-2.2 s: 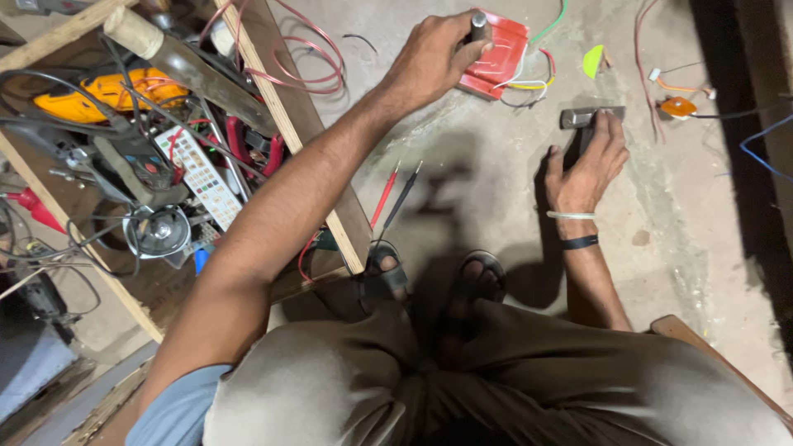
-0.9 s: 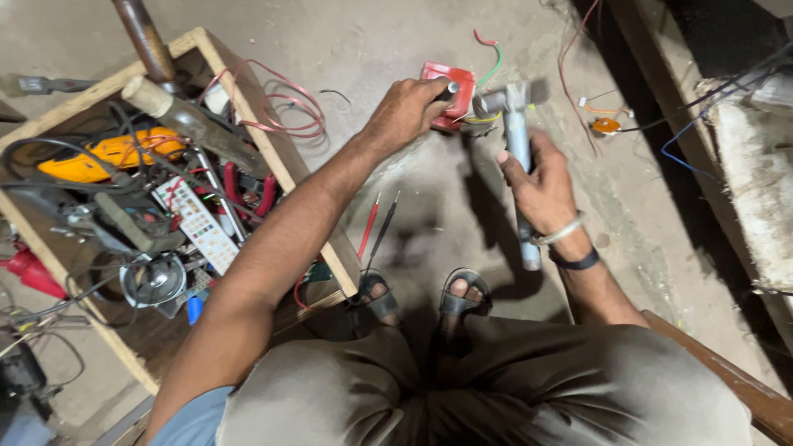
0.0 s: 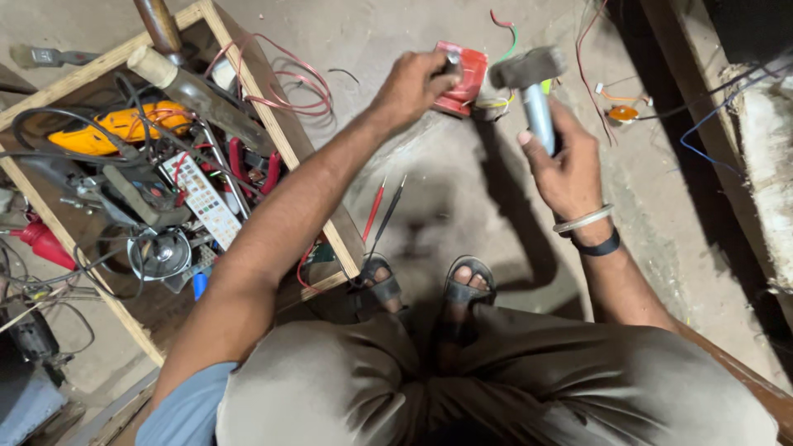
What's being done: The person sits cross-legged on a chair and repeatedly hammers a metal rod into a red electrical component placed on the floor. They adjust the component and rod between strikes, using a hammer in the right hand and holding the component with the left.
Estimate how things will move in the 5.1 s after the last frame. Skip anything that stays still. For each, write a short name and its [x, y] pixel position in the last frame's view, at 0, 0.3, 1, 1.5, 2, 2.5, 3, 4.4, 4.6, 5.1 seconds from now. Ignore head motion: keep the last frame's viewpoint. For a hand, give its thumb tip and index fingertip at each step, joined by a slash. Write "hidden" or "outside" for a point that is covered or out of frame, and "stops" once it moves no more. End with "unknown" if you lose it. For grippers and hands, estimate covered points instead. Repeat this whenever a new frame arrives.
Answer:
hammer with silver handle: [537, 105] [552, 111] [486, 111] [588, 69] [649, 83] [550, 106] [591, 97] [525, 164] [592, 115] [473, 188]
pointed metal rod: [449, 63] [421, 47] [445, 78] [446, 69] [445, 74] [431, 56] [451, 76] [447, 64] [455, 78] [463, 87]
left hand: [452, 81]/[441, 76] [434, 55]/[435, 59] [442, 88]/[444, 77] [447, 85]/[441, 73] [444, 89]/[439, 77] [438, 71]/[434, 71] [450, 93]/[441, 87] [454, 80]/[450, 75] [453, 95]/[449, 85] [458, 99]/[466, 82]
right hand: [522, 143]/[540, 103] [534, 143]/[552, 103] [493, 131]/[513, 91] [548, 92]/[617, 44] [583, 94]/[654, 51] [531, 131]/[554, 84] [563, 126]/[607, 82] [515, 182]/[529, 151] [567, 143]/[590, 119] [470, 195]/[474, 165]

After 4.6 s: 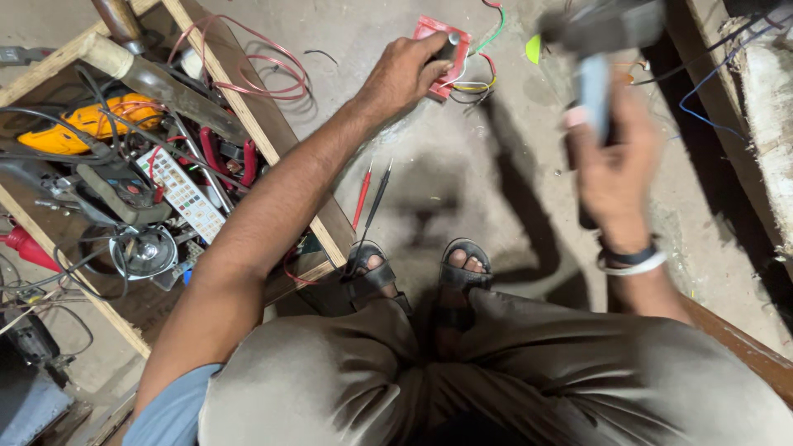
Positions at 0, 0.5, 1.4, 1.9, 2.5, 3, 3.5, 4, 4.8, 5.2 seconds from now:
hammer with silver handle: [596, 81] [470, 166] [643, 42] [538, 101] [552, 134] [597, 83] [529, 136] [578, 129] [521, 139] [517, 138]
pointed metal rod: [447, 47] [456, 57] [464, 50] [442, 24] [441, 35] [456, 58] [451, 53] [458, 113] [444, 45] [384, 21]
red electrical component with wires: [441, 58] [441, 58] [441, 58] [441, 58] [441, 58] [441, 58] [441, 58] [441, 71] [452, 74] [417, 63]
left hand: [445, 67]/[441, 55] [451, 71]/[459, 51] [452, 77]/[458, 63] [443, 44]/[442, 39] [444, 56]/[441, 48] [447, 73]/[455, 52] [443, 67]/[452, 48] [444, 106]/[452, 95] [455, 110]/[433, 53] [407, 53]/[391, 38]
right hand: [569, 113]/[594, 85] [467, 173]/[471, 142] [623, 39]/[622, 47] [535, 132]/[541, 100] [541, 144]/[550, 147] [572, 115]/[574, 111] [516, 156]/[515, 165] [556, 146]/[554, 150] [514, 156]/[531, 152] [510, 156]/[527, 148]

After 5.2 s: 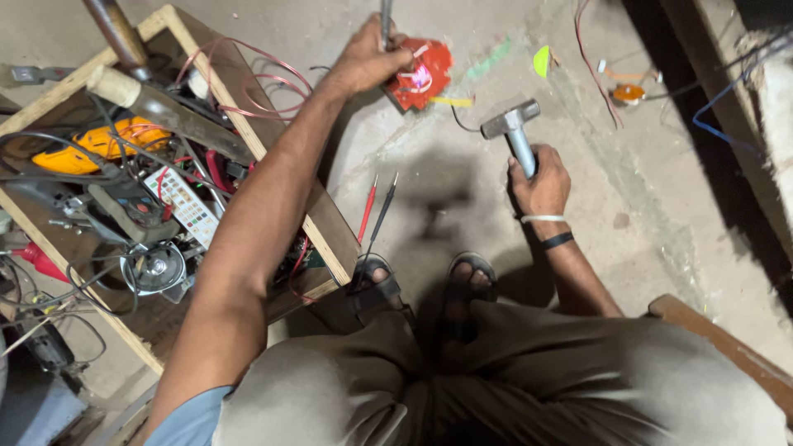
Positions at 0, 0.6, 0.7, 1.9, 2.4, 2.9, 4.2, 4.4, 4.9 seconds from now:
hammer with silver handle: [519, 144] [520, 146] [520, 143] [467, 57] [445, 65] [457, 58] [518, 110] stops
pointed metal rod: [385, 25] hidden hidden [416, 27] [409, 33] [408, 22] [449, 104] [457, 99] [470, 94]
left hand: [409, 58]/[392, 42] outside/[406, 3] outside [410, 38]/[418, 20] [399, 45]/[417, 31] [411, 29]/[418, 21] [422, 101]/[402, 52] [417, 92]/[407, 56] [389, 79]/[411, 60]
right hand: [513, 163]/[530, 155] [513, 162]/[530, 155] [513, 161]/[531, 154] [461, 60]/[460, 83] [439, 85]/[454, 97] [464, 80]/[475, 90] [441, 108]/[453, 116] [465, 112]/[464, 111] [474, 94]/[485, 84]

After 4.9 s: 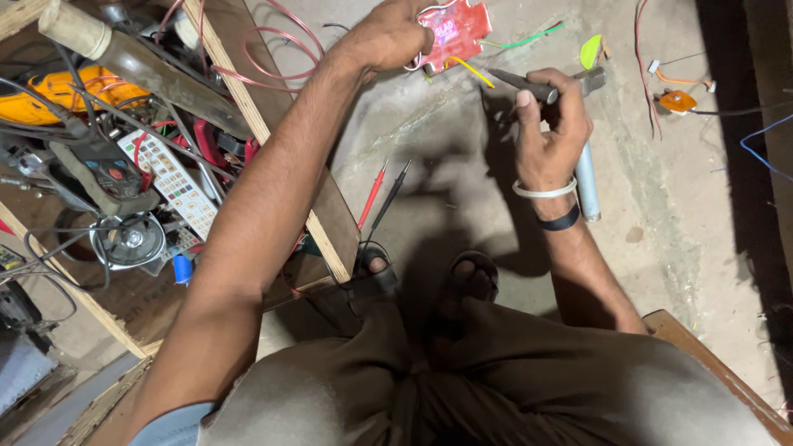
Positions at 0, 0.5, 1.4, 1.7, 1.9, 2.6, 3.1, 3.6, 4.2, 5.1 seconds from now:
pointed metal rod: [520, 84] [580, 49] [519, 121] [516, 128] [525, 131] [515, 128] [507, 124] [506, 122] [535, 113] [502, 84]
red electrical component with wires: [454, 33] [459, 49] [471, 52] [470, 100] [472, 100] [493, 81] [454, 59] [464, 63] [468, 61] [479, 63]
left hand: [422, 46]/[450, 23] [437, 58]/[450, 11] [466, 25]/outside [453, 130]/[441, 79] [466, 117]/[442, 83] [484, 110]/[481, 27] [413, 52]/[430, 16] [438, 91]/[427, 42] [434, 100]/[425, 41] [449, 100]/[455, 14]
right hand: [526, 86]/[541, 76] [582, 57]/[582, 50] [518, 124]/[523, 121] [524, 124]/[527, 125] [526, 126]/[526, 127] [518, 127]/[524, 124] [515, 130]/[522, 128] [514, 127]/[522, 124] [542, 113]/[555, 109] [501, 87]/[514, 75]

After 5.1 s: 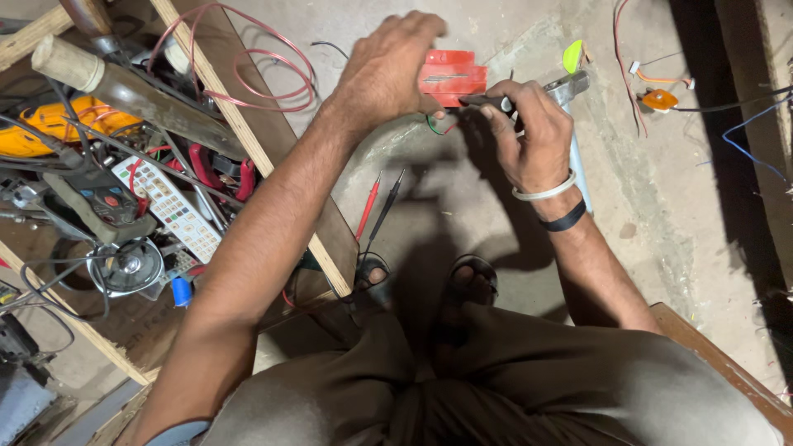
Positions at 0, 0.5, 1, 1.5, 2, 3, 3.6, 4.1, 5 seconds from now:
hammer with silver handle: [571, 130] [571, 130] [568, 125] [634, 138] [597, 154] [619, 153] [680, 142] [616, 165] [574, 167]
pointed metal rod: [486, 102] [483, 62] [466, 58] [485, 81] [480, 89] [481, 79] [477, 72] [482, 90] [473, 99]
red electrical component with wires: [450, 78] [450, 78] [450, 78] [450, 78] [450, 78] [450, 78] [450, 78] [450, 78] [456, 96]
left hand: [436, 117]/[437, 35] [464, 93]/[459, 79] [464, 83]/[467, 73] [476, 104]/[478, 80] [470, 108]/[480, 87] [473, 103]/[479, 84] [468, 97]/[478, 77] [470, 110]/[479, 91] [433, 135]/[474, 54]
right hand: [485, 104]/[497, 92] [528, 97]/[557, 65] [556, 143]/[578, 124] [637, 155]/[595, 148] [578, 168]/[572, 154] [605, 172]/[594, 162] [660, 189]/[629, 181] [587, 196]/[575, 196] [493, 152]/[523, 100]

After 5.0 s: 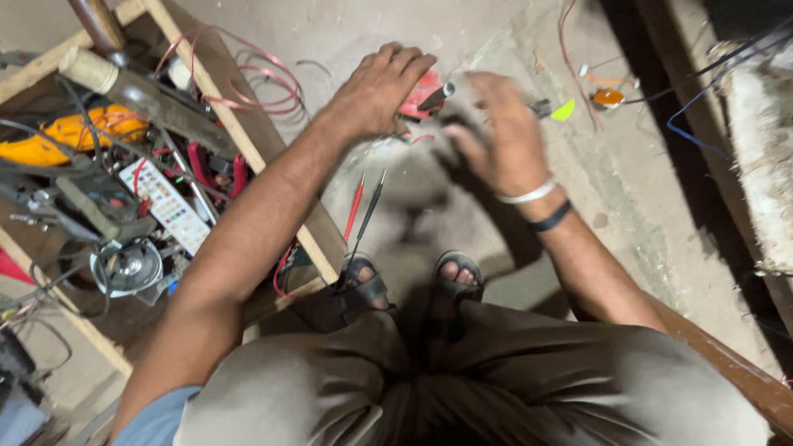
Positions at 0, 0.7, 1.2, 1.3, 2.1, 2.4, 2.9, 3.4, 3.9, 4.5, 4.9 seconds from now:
pointed metal rod: [436, 98] [445, 166] [443, 168] [443, 170] [442, 170] [442, 170] [443, 173] [438, 170] [438, 172] [441, 176] [446, 176]
red electrical component with wires: [420, 95] [416, 88] [412, 89] [409, 89] [410, 88] [411, 87] [413, 89] [423, 104] [427, 117] [423, 113] [428, 123]
left hand: [406, 134]/[430, 57] [426, 120]/[421, 68] [393, 119]/[410, 60] [395, 112]/[404, 65] [386, 86]/[381, 77] [389, 86]/[381, 77] [401, 105]/[399, 66] [399, 110]/[406, 85] [405, 156]/[435, 87] [411, 154]/[421, 83] [413, 166]/[429, 94]
right hand: [454, 135]/[471, 86] [453, 162]/[449, 170] [448, 168]/[445, 171] [448, 167]/[444, 170] [445, 171]/[443, 171] stops

